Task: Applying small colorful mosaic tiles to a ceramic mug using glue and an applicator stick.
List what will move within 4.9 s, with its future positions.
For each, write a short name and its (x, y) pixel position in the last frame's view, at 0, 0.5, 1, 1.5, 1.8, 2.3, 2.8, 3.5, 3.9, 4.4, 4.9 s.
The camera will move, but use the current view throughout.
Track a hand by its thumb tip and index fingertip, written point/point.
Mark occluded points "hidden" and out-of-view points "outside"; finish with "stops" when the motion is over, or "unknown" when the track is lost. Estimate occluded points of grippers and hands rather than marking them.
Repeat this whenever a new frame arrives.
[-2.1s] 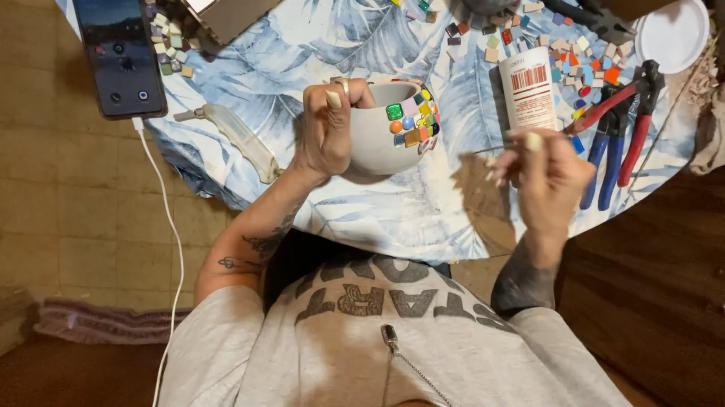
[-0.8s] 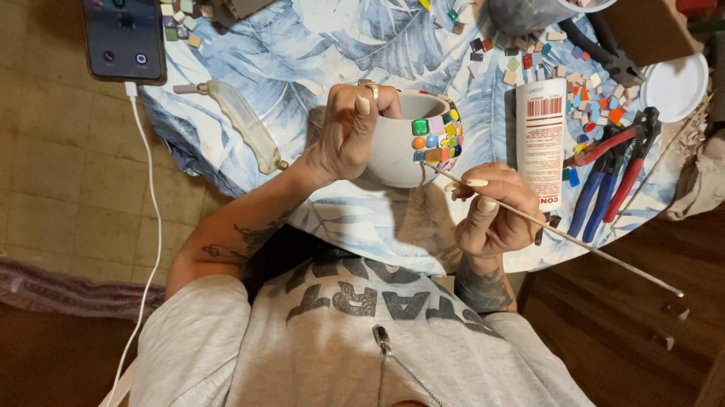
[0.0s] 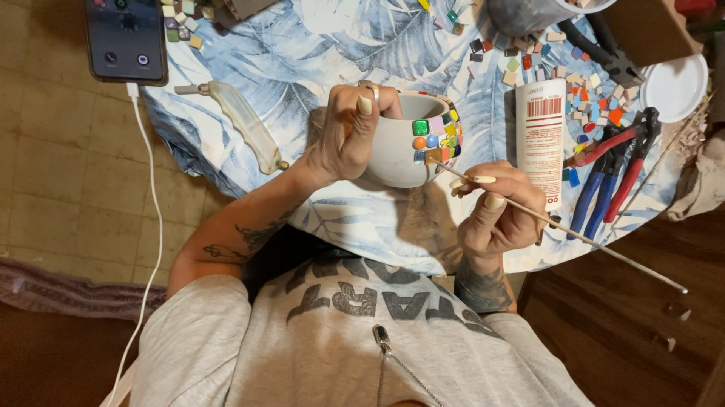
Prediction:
grey ceramic pot with mosaic tiles: (408, 139) (408, 139) (408, 139) (408, 139) (409, 139) (408, 140) (410, 141) (408, 141) (410, 142) (419, 151) (421, 152)
long thin applicator stick: (557, 225) (553, 225) (554, 225) (552, 225) (554, 226) (549, 224) (547, 237) (522, 262) (555, 251) (608, 226) (585, 239)
right hand: (496, 197)/(475, 184) (490, 192)/(472, 181) (491, 195)/(473, 183) (490, 194)/(470, 184) (493, 196)/(475, 184) (488, 195)/(472, 181) (486, 204)/(472, 187) (460, 209)/(449, 192) (494, 214)/(473, 194) (570, 215)/(530, 195) (521, 205)/(489, 190)

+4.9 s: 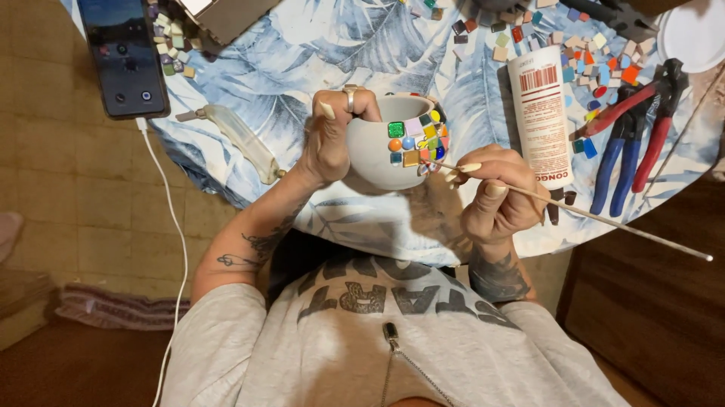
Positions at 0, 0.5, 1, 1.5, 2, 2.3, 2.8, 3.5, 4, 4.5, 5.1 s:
long thin applicator stick: (570, 209) (569, 209) (569, 218) (543, 241) (511, 253) (541, 243) (530, 241) (550, 232) (555, 232) (482, 234) (410, 236)
right hand: (496, 182)/(468, 171) (495, 185)/(468, 173) (501, 192)/(473, 179) (456, 194)/(439, 175) (442, 203)/(429, 181) (458, 200)/(436, 184) (453, 198)/(433, 182) (473, 187)/(452, 172) (476, 193)/(454, 177) (468, 227)/(453, 213) (411, 233)/(420, 231)

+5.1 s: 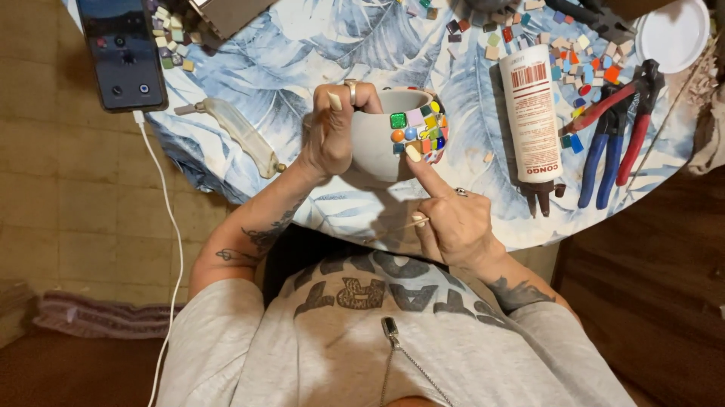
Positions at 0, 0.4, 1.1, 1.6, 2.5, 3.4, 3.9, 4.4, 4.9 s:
long thin applicator stick: (415, 222) (413, 218) (407, 217) (399, 306) (407, 220) (402, 216) (412, 246) (420, 271) (453, 205)
left hand: (333, 88)/(377, 130) (333, 91)/(380, 131) (332, 94)/(376, 133) (333, 87)/(376, 130) (338, 90)/(379, 131) (337, 89)/(381, 130) (337, 91)/(378, 133) (347, 100)/(374, 133) (327, 88)/(366, 124)
right hand: (416, 217)/(424, 217) (417, 212)/(423, 215) (419, 209)/(426, 215) (410, 254)/(418, 249) (421, 212)/(425, 213) (417, 210)/(424, 211) (423, 226)/(428, 225) (431, 238)/(419, 236) (500, 147)/(493, 128)

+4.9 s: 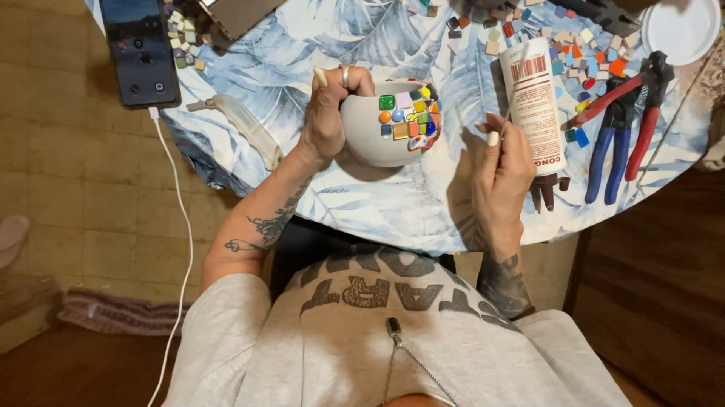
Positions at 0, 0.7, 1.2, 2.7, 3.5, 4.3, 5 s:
grey ceramic pot with mosaic tiles: (389, 122) (370, 109) (353, 90) (351, 103) (353, 105) (348, 107) (355, 108)
long thin applicator stick: (452, 189) (508, 85) (465, 100) (447, 103) stops
white glue bottle with brown nozzle: (532, 106) (532, 106) (532, 106) (537, 152) (540, 162) (516, 164) (543, 99)
left hand: (320, 76)/(363, 115) (310, 60)/(351, 103) (277, 54)/(323, 89) (296, 54)/(339, 97) (299, 58)/(344, 95) (295, 60)/(345, 93) (300, 57)/(342, 100)
right hand: (496, 136)/(489, 118) (486, 125)/(474, 121) (483, 128)/(488, 138) (452, 146)/(533, 129) (440, 173)/(492, 89) (424, 164)/(482, 99) (528, 116)/(528, 74)

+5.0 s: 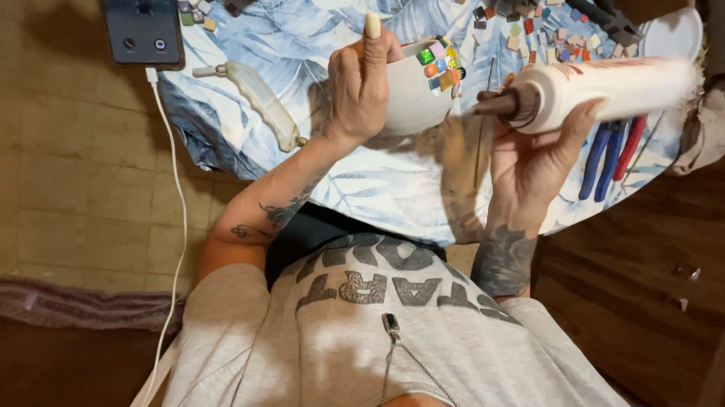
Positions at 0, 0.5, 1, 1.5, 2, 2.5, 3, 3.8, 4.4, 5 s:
grey ceramic pot with mosaic tiles: (415, 87) (400, 67) (397, 54) (399, 52) (400, 49) (403, 52) (413, 58) (344, 70) (408, 46) (406, 70)
white glue bottle with brown nozzle: (595, 95) (600, 101) (559, 104) stops
small blue mosaic tile: hidden (386, 127) (386, 127) (386, 127) (386, 127) (386, 127) hidden hidden (447, 119) (448, 122)
left hand: (373, 24)/(392, 78) (325, 24)/(358, 69) (316, 14)/(346, 50) (325, 8)/(350, 42) (325, 3)/(350, 43) (327, 3)/(355, 50) (399, 67)/(383, 59) (345, 117)/(322, 98) (397, 87)/(371, 65) (399, 117)/(383, 99)
right hand: (594, 110)/(573, 70) (578, 138)/(585, 110) (544, 131)/(608, 117) (457, 131)/(462, 129) (433, 126)/(440, 124) (421, 132)/(428, 127) (423, 135)/(433, 125) (380, 126)/(385, 117) (451, 110)/(442, 131) (452, 117)/(448, 118)

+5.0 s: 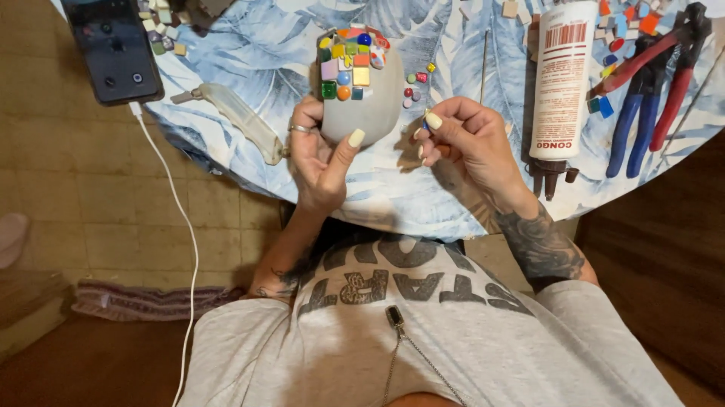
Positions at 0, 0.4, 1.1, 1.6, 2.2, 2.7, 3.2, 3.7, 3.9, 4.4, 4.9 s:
grey ceramic pot with mosaic tiles: (359, 86) (348, 87) (354, 92) (354, 98) (355, 100) (355, 101) (356, 102) (352, 103) (354, 103) (354, 107) (348, 109)
small blue mosaic tile: (427, 124) (447, 113) hidden hidden hidden hidden (432, 140) stops
small yellow mosaic tile: (420, 114) (420, 114) (420, 114) hidden hidden hidden hidden hidden hidden (417, 118) (350, 129)
left hand: (358, 136)/(341, 119) (347, 137)/(327, 122) (354, 143)/(334, 130) (356, 146)/(336, 136) (354, 150)/(335, 137) (356, 150)/(336, 137) (356, 149)/(336, 138) (350, 155)/(331, 139) stops
right hand: (431, 118)/(429, 118) (447, 117)/(450, 109) (413, 137)/(416, 130) (416, 130)/(424, 129) (408, 133)/(419, 126) (409, 132)/(420, 128) (422, 126)/(430, 126) (412, 128)/(425, 112) (413, 126)/(423, 113) (420, 121)/(426, 112) (370, 126)/(384, 121)

